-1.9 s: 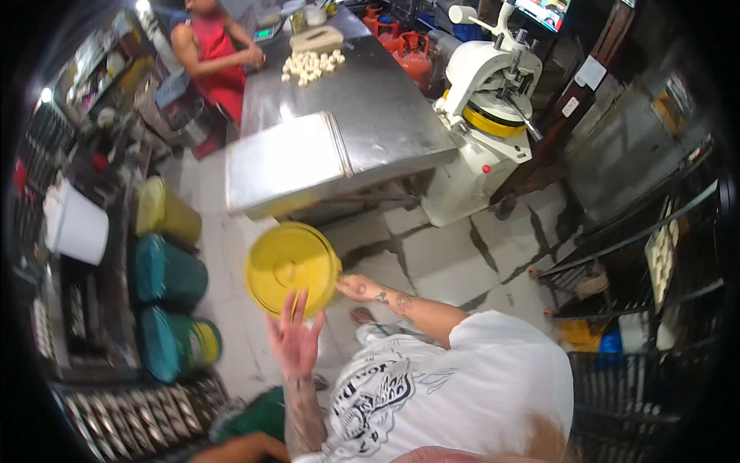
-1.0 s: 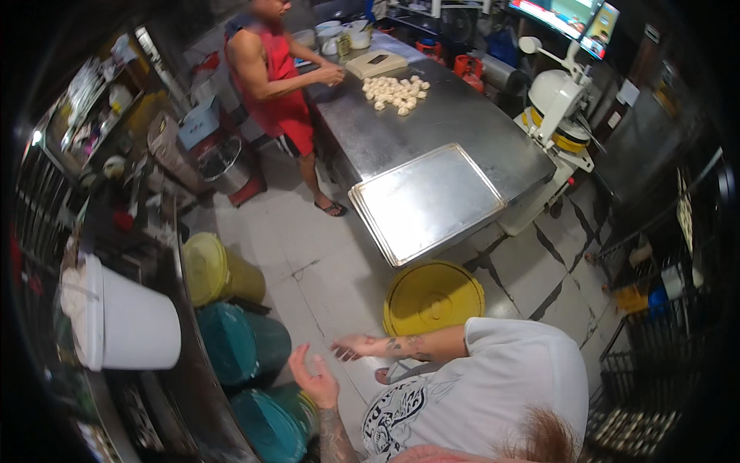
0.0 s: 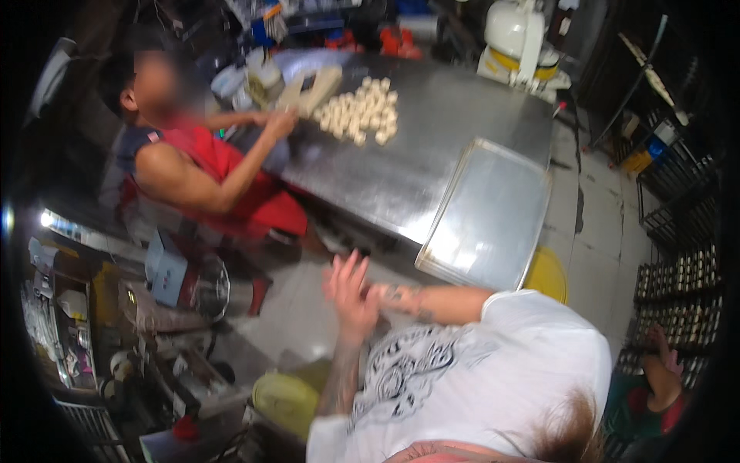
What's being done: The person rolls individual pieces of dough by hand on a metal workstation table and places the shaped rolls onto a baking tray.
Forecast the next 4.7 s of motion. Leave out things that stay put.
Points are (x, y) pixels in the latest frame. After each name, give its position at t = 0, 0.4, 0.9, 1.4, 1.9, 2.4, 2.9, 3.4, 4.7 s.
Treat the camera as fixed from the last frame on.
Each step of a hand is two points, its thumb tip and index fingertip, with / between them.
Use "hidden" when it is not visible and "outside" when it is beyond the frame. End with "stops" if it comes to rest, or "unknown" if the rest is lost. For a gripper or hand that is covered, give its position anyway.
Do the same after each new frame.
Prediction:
dough piece: hidden (386, 145) (395, 177) (431, 211) (431, 213) (431, 216) (431, 218) hidden hidden
dough piece: hidden (368, 142) (365, 149) (369, 181) (368, 177) hidden hidden hidden hidden
dough piece: hidden hidden hidden (368, 148) (368, 148) (368, 148) (368, 148) (374, 128) hidden
dough piece: hidden hidden hidden hidden hidden (399, 171) (397, 175) hidden (387, 154)
left hand: (376, 287)/(364, 261) (355, 227)/(354, 216) (369, 158)/(371, 150) (374, 186)/(375, 175) (376, 183)/(371, 172) (378, 185)/(370, 185) (381, 180)/(378, 179) (378, 178)/(375, 180) (388, 171)/(380, 174)
right hand: (341, 267)/(323, 281) (393, 183)/(400, 180) (394, 182)/(401, 181) (429, 217)/(433, 207) (420, 197)/(433, 194) (413, 202)/(420, 203) (393, 184)/(398, 179) (387, 150)/(390, 148) (424, 190)/(429, 195)

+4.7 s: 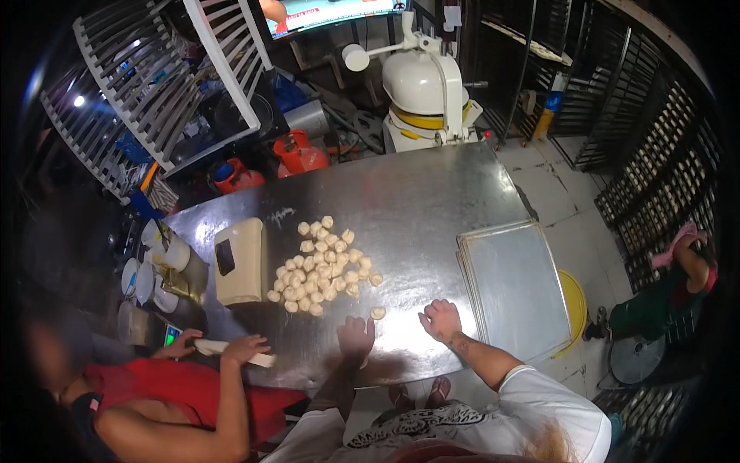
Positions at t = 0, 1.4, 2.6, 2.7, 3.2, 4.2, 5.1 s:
left hand: (372, 321)/(365, 329) (363, 333)/(352, 338) (371, 345)/(361, 343) (377, 349)/(366, 348) (374, 353)/(364, 329) (368, 325)/(349, 311) (372, 346)/(354, 331)
right hand: (421, 316)/(429, 316) (417, 330)/(429, 316) (425, 337)/(434, 322) (429, 339)/(439, 326) (431, 354)/(437, 323) (411, 329)/(425, 301) (410, 347)/(421, 319)

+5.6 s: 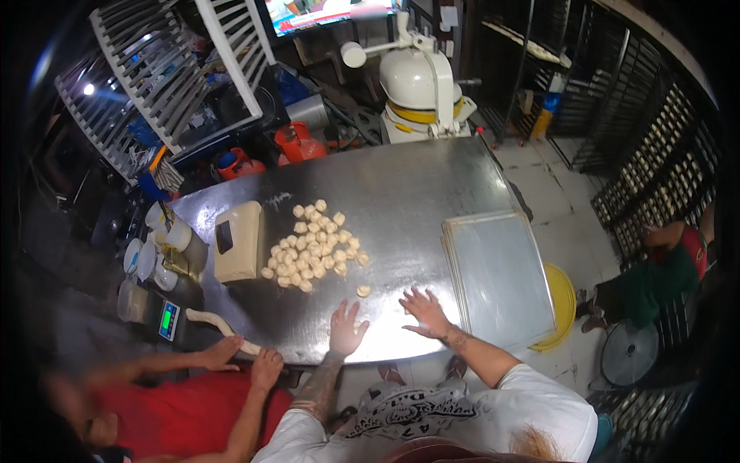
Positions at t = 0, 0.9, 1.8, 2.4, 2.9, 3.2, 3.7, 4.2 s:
dough piece: (409, 310) (511, 317) stops
dough piece: (363, 291) (363, 291) (374, 302) (423, 310) hidden hidden hidden hidden
left hand: (366, 323)/(355, 305) (479, 321)/(470, 316) (315, 293)/(307, 282) (347, 328)/(332, 317) (356, 318)/(347, 321) (362, 305)/(351, 309) (351, 293)/(342, 295) (353, 317)/(344, 315)
right hand: (403, 325)/(402, 300) (519, 320)/(521, 311) (373, 307)/(379, 298) (414, 321)/(421, 308) (403, 312)/(411, 308) (405, 300)/(414, 298) (399, 292)/(410, 292) (403, 310)/(411, 297)

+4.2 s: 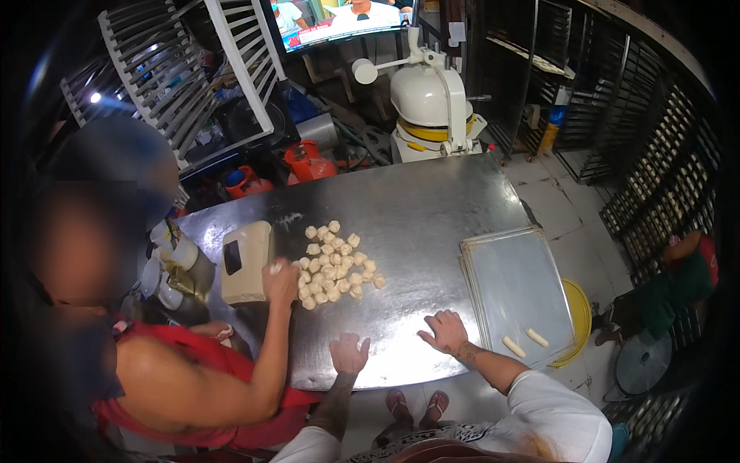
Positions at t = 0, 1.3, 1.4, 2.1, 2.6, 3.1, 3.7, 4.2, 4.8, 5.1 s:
dough piece: hidden hidden hidden hidden hidden hidden hidden (406, 334) (549, 325) (551, 319)
dough piece: hidden hidden hidden hidden hidden hidden hidden (360, 351) (485, 331) (497, 317)
left hand: (366, 341)/(358, 338) (365, 342)/(354, 343) (365, 346)/(358, 345) (369, 370)/(359, 350) (369, 351)/(358, 333) (370, 323)/(357, 306) (384, 354)/(372, 340) (365, 352)/(360, 330) (478, 331)/(461, 319) (483, 312)/(468, 309)
right hand: (420, 333)/(427, 319) (420, 344)/(432, 331) (420, 341)/(433, 329) (434, 375)/(444, 344) (415, 360)/(424, 328) (402, 320)/(416, 294) (409, 358)/(420, 334) (407, 351)/(402, 324) (549, 333)/(550, 321) (557, 325)/(557, 318)

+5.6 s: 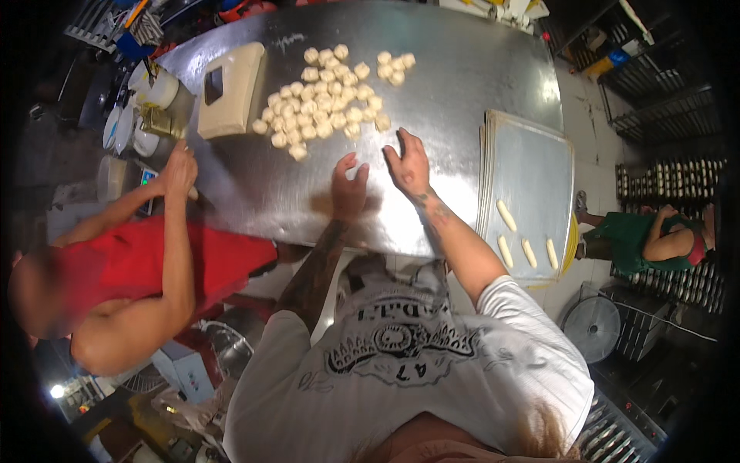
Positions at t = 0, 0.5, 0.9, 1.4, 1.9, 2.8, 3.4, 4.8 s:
dough piece: (382, 122) (438, 208) hidden hidden hidden (435, 215) hidden hidden
dough piece: (351, 130) (348, 183) hidden hidden hidden hidden hidden hidden
left hand: (365, 167)/(354, 155) (357, 182)/(346, 174) (358, 196)/(346, 181) (365, 191)/(352, 190) (363, 175)/(353, 175) (343, 209)/(337, 200) (357, 180)/(344, 182) (358, 223)/(348, 198)
right hand: (387, 148)/(402, 130) (435, 207)/(438, 191) (412, 203)/(420, 194) (409, 200)/(420, 198) (410, 185)/(421, 188) (423, 224)/(434, 207) (412, 196)/(427, 184) (407, 244)/(430, 213)

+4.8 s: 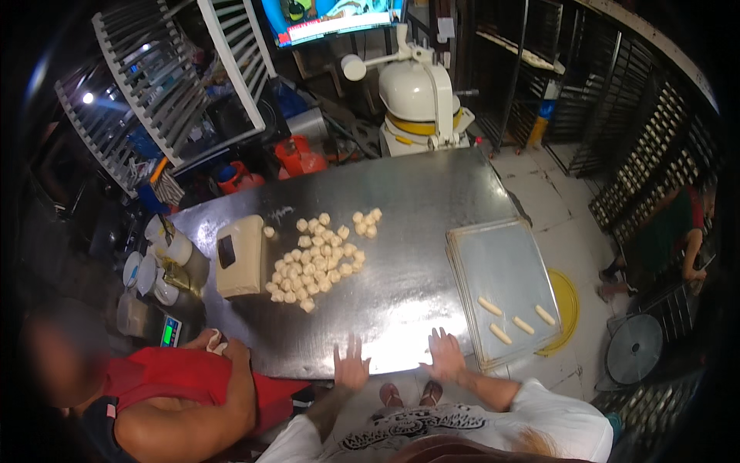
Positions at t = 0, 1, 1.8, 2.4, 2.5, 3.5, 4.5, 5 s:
dough piece: hidden hidden hidden (431, 331) (441, 331) (532, 288) stops
dough piece: hidden hidden hidden (366, 338) (378, 340) (511, 298) stops
dough piece: hidden hidden hidden hidden hidden hidden (402, 316) (435, 327)
dough piece: hidden hidden hidden hidden hidden hidden (394, 302) (343, 330)
left hand: (371, 356)/(358, 337) (378, 333)/(362, 318) (370, 312)/(358, 296) (370, 345)/(363, 334) (380, 343)/(369, 330) (393, 318)/(417, 313) (391, 291)/(391, 281) (356, 333)/(346, 325)
right hand: (418, 362)/(431, 332) (408, 339)/(419, 312) (400, 316)/(410, 292) (437, 339)/(434, 329) (449, 339)/(445, 329) (421, 337)/(415, 319) (405, 324)/(408, 309) (430, 329)/(433, 318)

